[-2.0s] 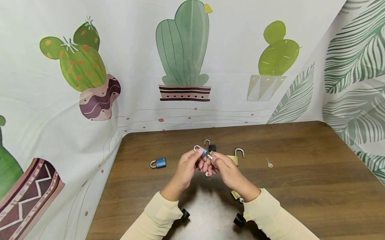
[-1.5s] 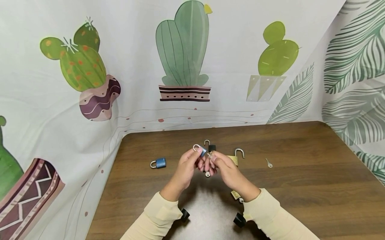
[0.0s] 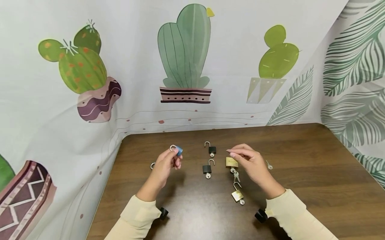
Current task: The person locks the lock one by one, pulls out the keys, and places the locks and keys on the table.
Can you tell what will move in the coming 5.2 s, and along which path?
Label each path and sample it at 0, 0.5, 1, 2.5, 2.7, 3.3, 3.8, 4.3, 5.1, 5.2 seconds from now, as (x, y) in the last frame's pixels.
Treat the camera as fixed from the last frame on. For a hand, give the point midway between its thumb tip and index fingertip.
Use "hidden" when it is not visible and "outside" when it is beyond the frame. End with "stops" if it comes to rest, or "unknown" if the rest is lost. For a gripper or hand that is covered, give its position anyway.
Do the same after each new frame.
small blue padlock: (178, 151) (168, 159) (165, 175) stops
small silver key: (229, 151) (242, 158) (248, 163) (253, 172) (253, 171) (254, 171) stops
left hand: (175, 153) (166, 162) (162, 179) (159, 184) stops
right hand: (226, 152) (241, 160) (246, 164) (250, 171) (250, 171) (250, 170) (244, 172) (236, 187) (232, 194) (231, 194)

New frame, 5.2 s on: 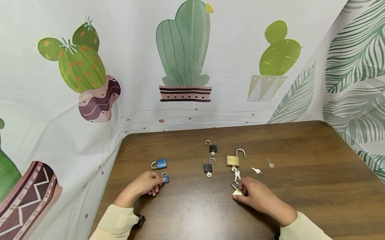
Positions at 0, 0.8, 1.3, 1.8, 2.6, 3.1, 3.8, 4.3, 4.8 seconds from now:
small brass padlock: (237, 191) (238, 191) (237, 187) (236, 178) (226, 166) (217, 163) (212, 161) stops
left hand: (159, 182) (159, 182) (159, 181) (159, 178) (186, 160) (201, 152) (204, 152) (203, 155) (203, 156)
right hand: (233, 193) (232, 194) (232, 190) (231, 180) (222, 166) (213, 164) (208, 160) stops

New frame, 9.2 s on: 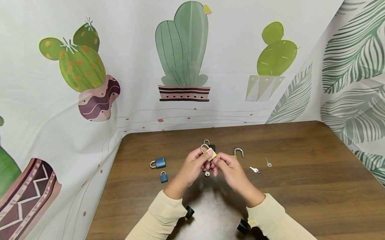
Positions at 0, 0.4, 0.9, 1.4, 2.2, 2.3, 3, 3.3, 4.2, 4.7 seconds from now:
small brass padlock: (210, 154) (211, 154) (211, 154) (208, 151) (199, 144) (196, 142) (175, 135) (166, 136) (151, 142) (149, 145)
small silver key: hidden hidden (216, 160) (214, 159) (217, 150) (220, 147) (235, 138) (238, 136) (246, 136) (248, 145)
left hand: (206, 156) (207, 156) (207, 155) (204, 152) (195, 145) (192, 144) (171, 135) (162, 136) (148, 144) (144, 148)
right hand: (209, 163) (211, 164) (213, 164) (212, 165) (212, 153) (214, 151) (228, 139) (232, 137) (244, 138) (247, 147)

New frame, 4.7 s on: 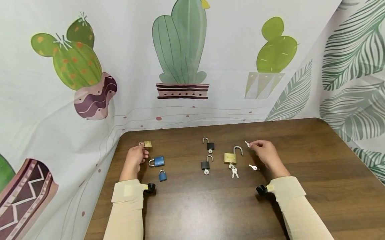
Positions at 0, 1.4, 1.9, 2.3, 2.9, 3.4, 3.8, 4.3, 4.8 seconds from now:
small silver key: (247, 143) (248, 151) (248, 151) hidden hidden hidden (249, 151) stops
right hand: (246, 145) (248, 151) (247, 149) (238, 150) (228, 154) (225, 154) (226, 156) (226, 155) (227, 153)

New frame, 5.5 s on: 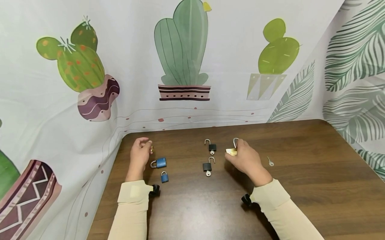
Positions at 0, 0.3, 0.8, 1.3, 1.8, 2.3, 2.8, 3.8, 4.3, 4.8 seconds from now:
large brass padlock: (232, 152) (230, 150) (224, 151) (214, 158) (207, 165) (208, 165) (208, 166) (208, 164) (208, 163) (205, 158)
bunch of silver keys: hidden hidden hidden (222, 175) (216, 180) (216, 179) (216, 179) hidden hidden (216, 169)
left hand: (146, 140) (156, 138) (180, 141) (194, 145) (198, 146) (197, 154) (196, 155) (194, 155) (194, 153) (192, 149)
right hand: (228, 149) (225, 149) (217, 150) (208, 157) (202, 164) (201, 164) (201, 164) (200, 164) (200, 164) (202, 159)

